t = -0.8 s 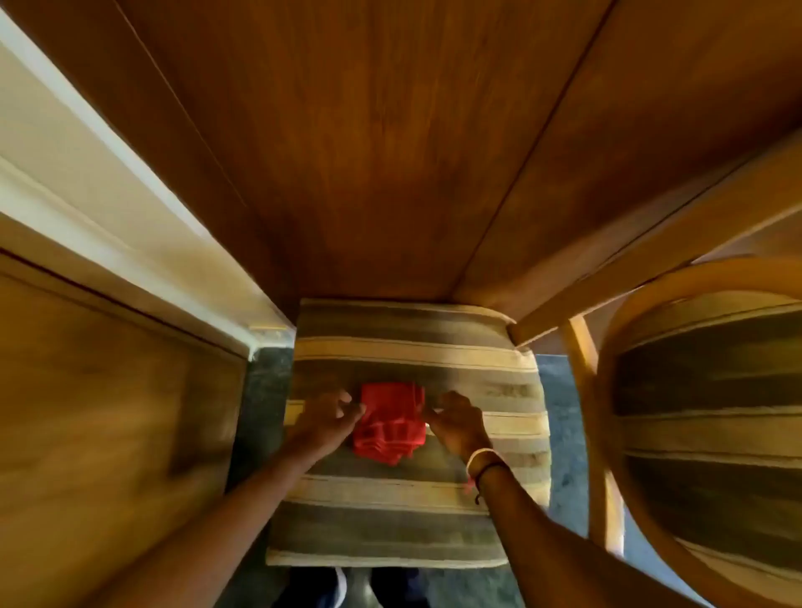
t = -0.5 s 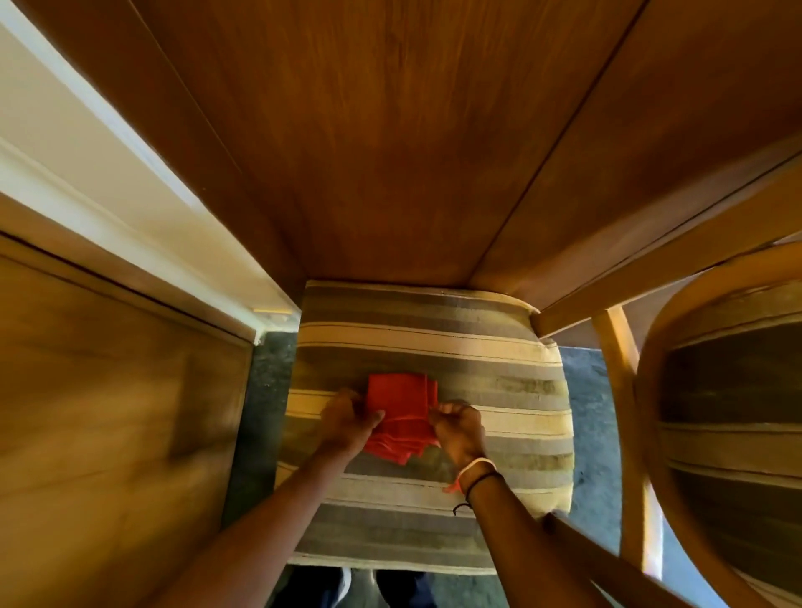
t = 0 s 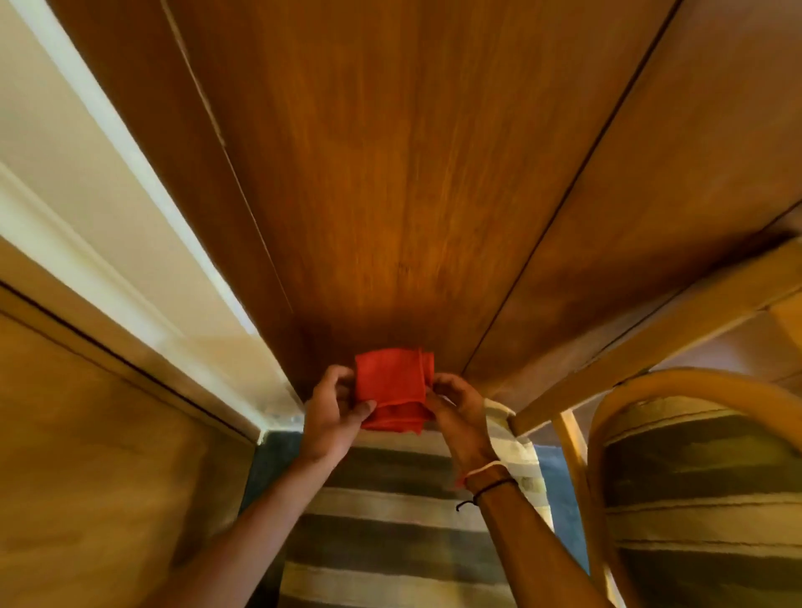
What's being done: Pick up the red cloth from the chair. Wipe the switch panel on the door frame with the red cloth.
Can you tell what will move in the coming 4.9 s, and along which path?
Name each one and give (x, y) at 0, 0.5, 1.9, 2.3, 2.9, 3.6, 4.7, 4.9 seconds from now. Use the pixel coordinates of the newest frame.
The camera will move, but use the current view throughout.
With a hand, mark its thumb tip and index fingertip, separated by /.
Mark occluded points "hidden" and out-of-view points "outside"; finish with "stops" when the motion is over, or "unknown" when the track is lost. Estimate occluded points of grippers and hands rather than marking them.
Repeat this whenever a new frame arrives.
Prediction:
red folded cloth: (393, 389) outside hidden hidden hidden hidden hidden hidden
left hand: (380, 399)/(363, 378) outside unknown
right hand: (421, 391)/(421, 379) (320, 13)/outside unknown

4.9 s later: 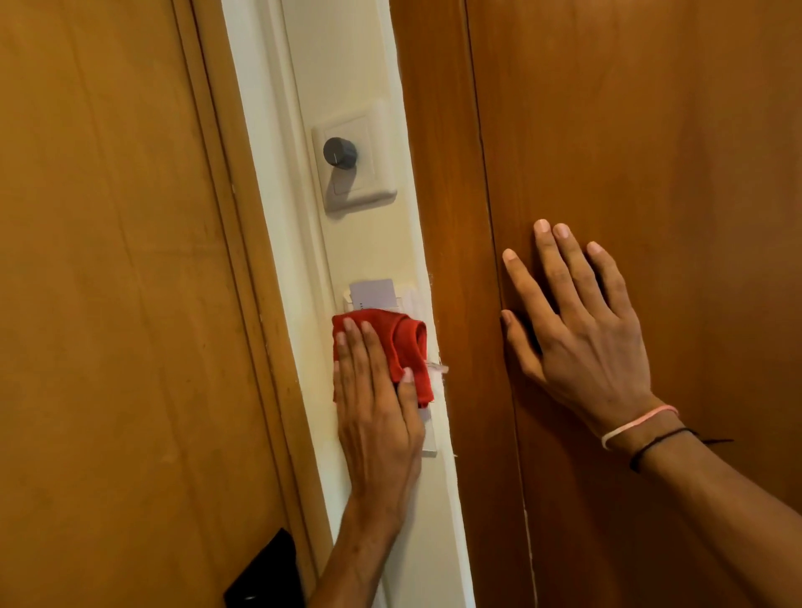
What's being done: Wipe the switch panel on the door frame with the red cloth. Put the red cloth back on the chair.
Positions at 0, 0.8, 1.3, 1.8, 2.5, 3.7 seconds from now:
red folded cloth: (382, 359) (387, 352) (402, 388) (454, 394) (684, 532) outside
left hand: (407, 373)/(360, 336) (414, 365)/(371, 328) (380, 383)/(361, 346) (424, 381)/(387, 336) (628, 486)/(606, 446) outside
right hand: (512, 307)/(522, 241) (511, 309)/(521, 243) (509, 317)/(520, 248) (518, 375)/(537, 295) (726, 491)/(704, 487) outside

